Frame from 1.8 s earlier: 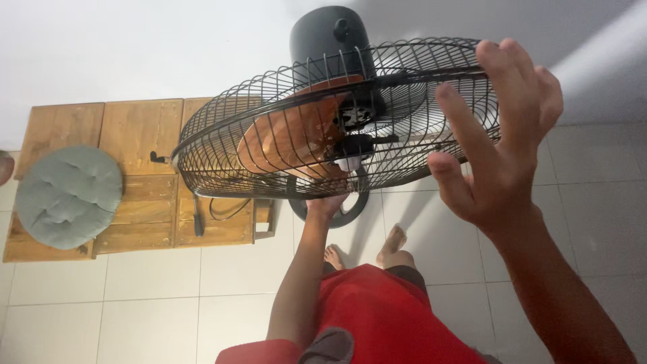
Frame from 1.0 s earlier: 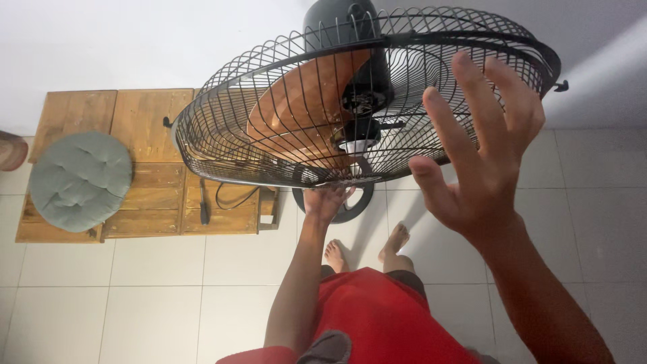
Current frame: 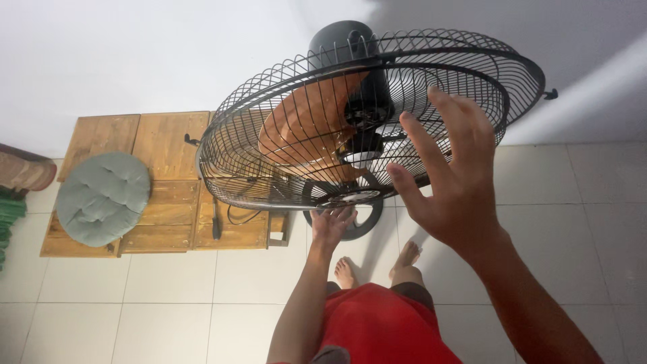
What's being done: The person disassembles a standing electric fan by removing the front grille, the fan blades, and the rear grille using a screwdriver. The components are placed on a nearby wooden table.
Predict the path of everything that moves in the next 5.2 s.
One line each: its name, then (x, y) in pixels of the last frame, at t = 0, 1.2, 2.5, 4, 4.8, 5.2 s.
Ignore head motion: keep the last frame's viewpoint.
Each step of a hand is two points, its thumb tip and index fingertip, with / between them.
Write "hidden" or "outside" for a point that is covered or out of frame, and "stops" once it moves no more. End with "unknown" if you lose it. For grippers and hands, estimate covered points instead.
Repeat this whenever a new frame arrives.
black wire front fan grille: (349, 147) (347, 247) (117, 314) (53, 239) (144, 130) (160, 100)
left hand: (309, 207)/(338, 200) (257, 269)/(275, 249) (112, 363)/(105, 345) (68, 226)/(72, 218) (113, 116)/(115, 113) (125, 88)/(128, 87)
right hand: (389, 167)/(407, 122) (468, 209)/(485, 176) (242, 237)/(247, 218) (177, 263)/(192, 241) (246, 150)/(245, 143) (250, 120)/(251, 115)

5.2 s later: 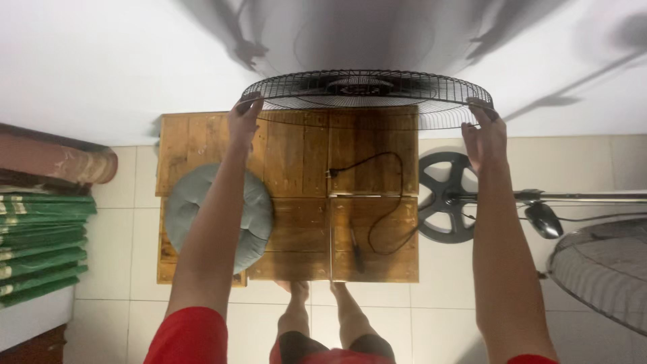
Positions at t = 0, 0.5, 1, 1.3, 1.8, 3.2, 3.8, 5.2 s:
black wire front fan grille: (364, 96) (350, 66) (331, 33) stops
black-handled screwdriver: (357, 252) (357, 252) (357, 252) (357, 252) (366, 238) (499, 330) outside outside
left hand: (258, 95)/(257, 93) (271, 82)/(267, 82) (289, 97)/(260, 95) (304, 149)/(286, 141) (295, 264)/(286, 251) outside/(438, 360) outside outside
right hand: (471, 106)/(470, 97) (440, 81)/(455, 70) (416, 93)/(443, 80) (345, 188)/(360, 192) (351, 224)/(357, 220) outside outside outside

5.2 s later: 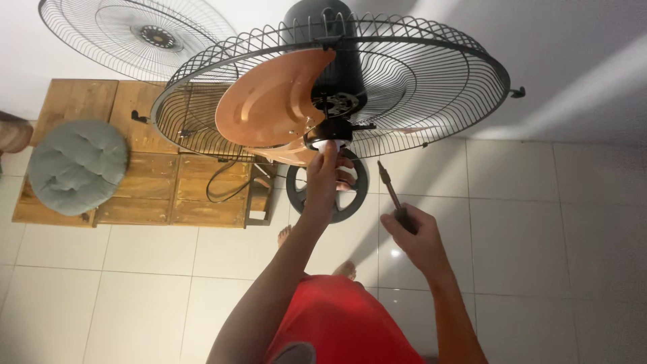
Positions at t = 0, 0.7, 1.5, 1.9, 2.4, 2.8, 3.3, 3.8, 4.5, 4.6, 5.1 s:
black-handled screwdriver: (395, 200) (312, 255) (221, 193) (217, 191) (178, 187) stops
white round blade cap: (329, 146) (329, 146) (329, 146) (329, 146) (329, 146) (329, 146) (336, 132) stops
orange fan blades with black hub: (308, 119) (314, 149) hidden hidden (313, 111) (313, 111) (357, 108) (367, 109) (374, 113) stops
left hand: (329, 145)/(343, 157) (319, 176)/(312, 172) (189, 258)/(196, 255) (214, 256)/(220, 252) (231, 199)/(238, 198) (273, 150)/(266, 129) (305, 135)/(316, 107) (314, 139)/(327, 92) (316, 140)/(335, 91) (316, 140)/(335, 91) (321, 138)/(332, 92)
right hand: (383, 217)/(391, 229) (323, 253)/(327, 265) (242, 203)/(244, 197) (239, 205)/(247, 200) (256, 205)/(256, 206) (327, 158)/(321, 164) (345, 131)/(322, 145) (355, 124)/(330, 138) (349, 127)/(336, 145) (348, 128)/(334, 145) (354, 129)/(333, 143)

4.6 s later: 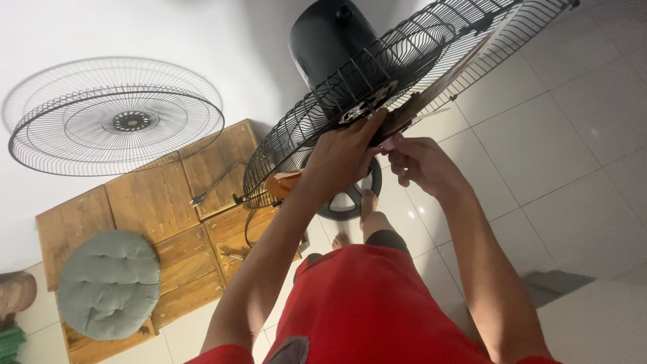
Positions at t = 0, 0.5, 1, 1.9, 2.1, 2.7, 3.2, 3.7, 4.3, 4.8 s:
orange fan blades with black hub: (394, 119) (392, 122) (392, 122) (390, 130) (387, 131) (382, 130) (379, 132) (376, 135) (375, 131) (375, 127)
left hand: (374, 151)/(381, 105) (384, 146)/(381, 105) (378, 148)/(380, 106) (380, 146)/(376, 109) (376, 148)/(374, 112) (370, 149)/(371, 107) (376, 151)/(371, 112) (376, 152)/(370, 112) (375, 150)/(369, 111) (375, 147)/(368, 106)
right hand: (396, 133)/(385, 153) (400, 132)/(384, 151) (401, 133)/(382, 144) (394, 137)/(377, 156) (394, 136)/(378, 158) (398, 134)/(371, 156) (388, 143)/(377, 159) (391, 148)/(383, 160) (390, 145)/(385, 153) (382, 167)/(399, 138)

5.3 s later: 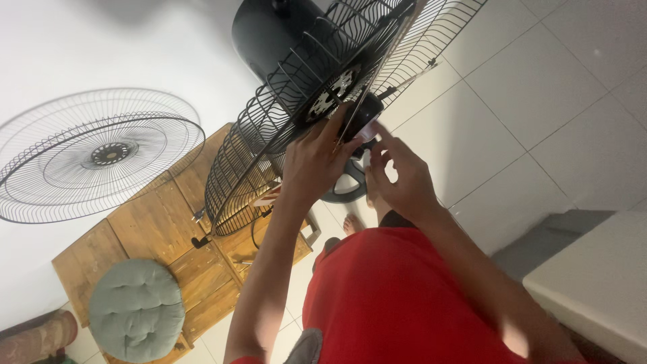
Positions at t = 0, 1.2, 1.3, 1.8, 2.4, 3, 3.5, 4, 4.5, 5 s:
white round blade cap: (366, 132) (356, 135) (356, 139) (352, 131) (348, 132) (350, 132) (347, 135) (346, 138) (345, 140) (352, 138)
orange fan blades with black hub: (359, 115) (327, 139) (330, 143) (333, 127) (327, 140) (332, 122) (321, 131) (313, 142) (320, 144) (323, 152)
left hand: (361, 140)/(344, 102) (340, 158)/(335, 154) (342, 160)/(329, 150) (333, 183)/(302, 169) (407, 213)/(400, 205) (338, 187)/(307, 170) (389, 214)/(383, 209) (383, 166)/(366, 130) (348, 191)/(345, 200) (337, 181)/(345, 180)
right hand: (373, 162)/(385, 121) (368, 125)/(356, 150) (365, 131)/(358, 146) (347, 149)/(362, 136) (351, 134)/(352, 147) (345, 145)/(360, 130) (341, 147)/(356, 133) (340, 160)/(348, 143) (340, 151)/(352, 137) (360, 150)/(362, 134)

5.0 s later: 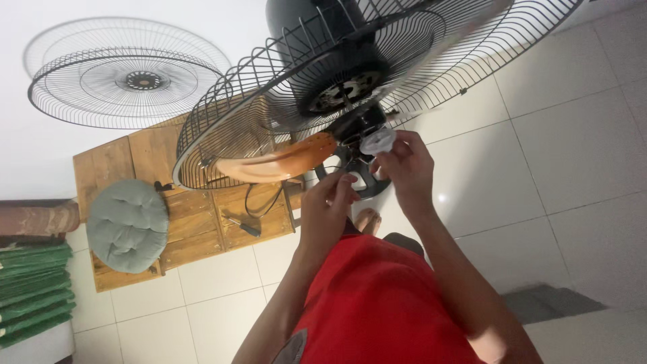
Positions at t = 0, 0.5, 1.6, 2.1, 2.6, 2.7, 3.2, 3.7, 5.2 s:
black-handled screwdriver: (244, 226) (244, 226) (244, 226) (244, 226) (244, 226) (244, 226) (247, 224) (227, 223) (227, 223)
white round blade cap: (377, 142) (406, 155) (146, 288) (211, 204) (219, 167) (218, 163) (211, 163) stops
orange fan blades with black hub: (344, 131) (344, 131) (344, 131) (344, 131) (344, 131) (344, 131) (344, 131) (344, 131) (339, 82)
left hand: (348, 178)/(356, 178) (391, 165)/(401, 152) (224, 290)/(231, 287) (196, 275)/(192, 270) (199, 263)/(200, 262) (200, 263)/(201, 262) (204, 267)/(210, 262) (193, 280)/(201, 272) (339, 103)/(331, 66)
right hand: (380, 153)/(387, 137) (416, 173)/(405, 151) (243, 265)/(245, 262) (262, 208)/(265, 207) (259, 179)/(262, 178) (258, 176)/(260, 174) (258, 236)/(257, 233) (284, 276)/(286, 264) (352, 91)/(351, 71)

